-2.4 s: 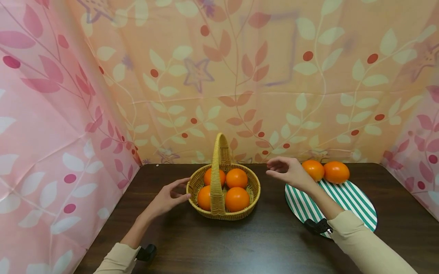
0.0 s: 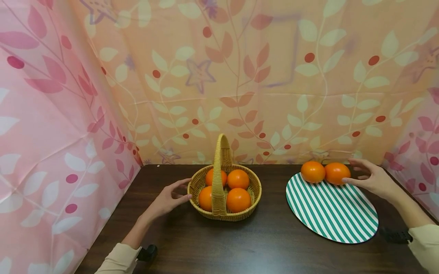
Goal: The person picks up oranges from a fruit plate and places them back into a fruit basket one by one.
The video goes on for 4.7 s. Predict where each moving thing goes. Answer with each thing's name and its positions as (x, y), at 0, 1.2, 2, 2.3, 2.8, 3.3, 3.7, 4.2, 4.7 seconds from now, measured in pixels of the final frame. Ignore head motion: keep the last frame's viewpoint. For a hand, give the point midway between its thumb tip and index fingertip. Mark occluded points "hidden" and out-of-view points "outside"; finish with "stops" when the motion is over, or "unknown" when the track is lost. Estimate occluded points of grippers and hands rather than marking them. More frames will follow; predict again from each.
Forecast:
large orange: (337, 174) (345, 173) (339, 170) (336, 168) (327, 161) (308, 160) (293, 161) (267, 164) (253, 170)
right hand: (350, 170) (352, 172) (347, 171) (344, 168) (334, 162) (314, 161) (299, 162) (271, 165) (257, 170)

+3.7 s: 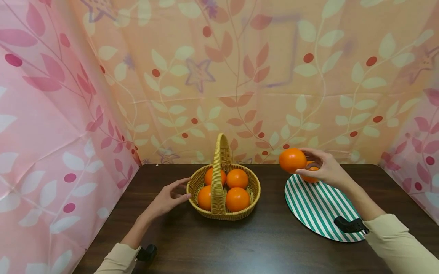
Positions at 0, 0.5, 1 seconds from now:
large orange: (292, 161) (266, 164) (252, 170)
right hand: (298, 161) (270, 165) (256, 170)

